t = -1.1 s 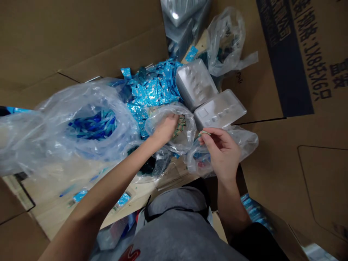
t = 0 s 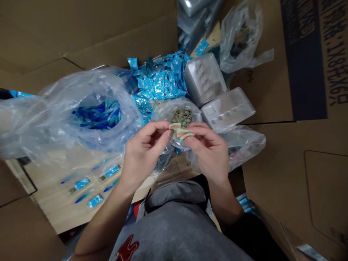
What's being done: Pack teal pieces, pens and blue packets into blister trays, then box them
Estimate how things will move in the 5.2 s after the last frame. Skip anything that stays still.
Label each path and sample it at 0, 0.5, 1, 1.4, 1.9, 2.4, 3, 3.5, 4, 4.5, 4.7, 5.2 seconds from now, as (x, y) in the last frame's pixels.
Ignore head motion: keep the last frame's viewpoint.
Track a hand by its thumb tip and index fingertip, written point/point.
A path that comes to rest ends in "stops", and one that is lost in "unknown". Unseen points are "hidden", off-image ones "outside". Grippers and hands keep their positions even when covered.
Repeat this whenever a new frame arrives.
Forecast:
stack of rainbow striped candies: (184, 134) (185, 137) (220, 121) (217, 123) (200, 131) (181, 140) (183, 141) (188, 143) (173, 155) (115, 181) (94, 195) (83, 214)
left hand: (172, 132)/(173, 127) (170, 139)/(176, 123) (181, 121)/(185, 120) (185, 117)/(187, 117) (170, 122)/(169, 112) (170, 146)/(162, 133) (166, 124)/(165, 119) (181, 150)/(182, 144) (166, 165)/(167, 158) (101, 195)/(91, 190) (76, 208)/(78, 203) (70, 219)/(75, 217)
right hand: (185, 134)/(185, 133) (187, 138)/(184, 132) (218, 123)/(220, 119) (218, 125)/(221, 119) (204, 133)/(205, 127) (182, 144)/(186, 134) (182, 145)/(184, 136) (187, 147)/(189, 133) (175, 163)/(163, 146) (113, 189)/(80, 194) (91, 202)/(74, 206) (71, 217)/(70, 217)

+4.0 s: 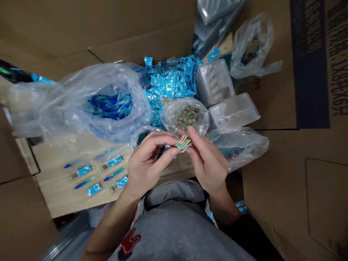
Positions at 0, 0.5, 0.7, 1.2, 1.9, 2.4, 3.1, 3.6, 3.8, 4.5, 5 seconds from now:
stack of rainbow striped candies: (183, 144) (122, 165) (97, 180) (79, 200) (87, 190) (84, 194) stops
clear blister tray with five teal pieces: hidden hidden hidden hidden hidden hidden hidden hidden hidden (79, 162) (102, 199)
left hand: (178, 150)/(180, 142) (112, 173)/(105, 167) (82, 188)/(85, 183) (69, 203)/(73, 202) (79, 193)/(80, 193) (68, 199)/(64, 198) (155, 75)/(161, 67) (162, 72)/(163, 72) (157, 69)/(159, 72) (45, 193)/(30, 184) (96, 222)/(93, 204)
right hand: (185, 150)/(180, 129) (123, 170)/(97, 168) (96, 184)/(81, 185) (70, 201)/(69, 200) (82, 189)/(81, 190) (73, 191)/(71, 191) (187, 121)/(198, 108) (210, 130)/(207, 120) (215, 128)/(211, 116) (117, 168)/(74, 173) (113, 198)/(116, 198)

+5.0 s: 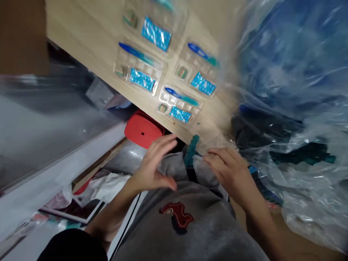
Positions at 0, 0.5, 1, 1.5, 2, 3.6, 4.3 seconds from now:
clear blister tray with five teal pieces: (195, 151) (172, 116) (188, 133) (180, 105) (176, 105) stops
left hand: (178, 172)/(180, 142) (153, 118)/(154, 117) (172, 134)/(168, 113) (162, 100)/(159, 95) unknown
right hand: (207, 164)/(201, 160) (200, 120)/(199, 112) (192, 129)/(184, 121) (199, 116)/(201, 108) (183, 154)/(185, 129) (286, 160)/(276, 149) outside

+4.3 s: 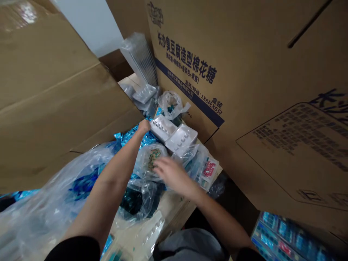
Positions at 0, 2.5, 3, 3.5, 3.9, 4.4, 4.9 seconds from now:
clear plastic blister tray: hidden (145, 230) (183, 215) (175, 241) outside outside (150, 237)
right hand: (153, 170)/(152, 168) (148, 240)/(154, 231) (187, 222)/(186, 208) (183, 251)/(186, 243) outside outside (161, 228)/(160, 213)

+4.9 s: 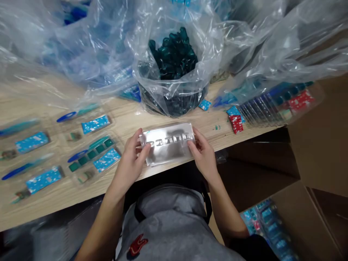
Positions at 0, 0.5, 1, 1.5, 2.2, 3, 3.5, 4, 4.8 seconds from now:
handful of dark teal pieces: hidden hidden (175, 58) (168, 111) (146, 143) (151, 152) (144, 156) (150, 159) (153, 152)
teal square piece: hidden hidden hidden hidden hidden hidden (136, 152) (119, 158) (146, 141)
right hand: (188, 142)/(190, 128) (190, 140)/(189, 130) (205, 143)/(199, 136) (186, 94)/(155, 95) (141, 148)/(130, 135) (148, 155)/(135, 137) (148, 161)/(136, 139) (132, 166)/(122, 149) (148, 143)/(144, 141)

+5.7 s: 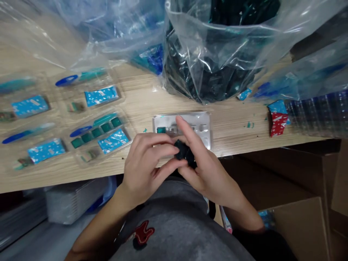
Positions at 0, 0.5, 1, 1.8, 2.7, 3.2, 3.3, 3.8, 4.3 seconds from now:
handful of dark teal pieces: (185, 152) (194, 153) (188, 154) (187, 125) (199, 153) (211, 155) (211, 157) (208, 155) (203, 153)
teal square piece: (179, 149) (156, 141) (162, 150) (169, 130) (174, 130) stops
teal square piece: hidden hidden hidden hidden hidden (193, 157) (195, 162) (195, 156) (185, 147)
left hand: (184, 160)/(180, 152) (150, 137)/(155, 140) (160, 151)/(169, 150) (153, 149)/(158, 145) (184, 150)/(186, 150) (195, 164)/(186, 153) (198, 167)/(188, 158) (194, 159)/(188, 149) (183, 153)/(182, 135)
right hand: (175, 160)/(169, 114) (189, 160)/(176, 140) (165, 159)/(155, 147) (170, 132)/(167, 125) (190, 161)/(192, 135) (191, 163)/(194, 152) (192, 168)/(198, 159) (194, 166)/(195, 149) (189, 154)/(181, 144)

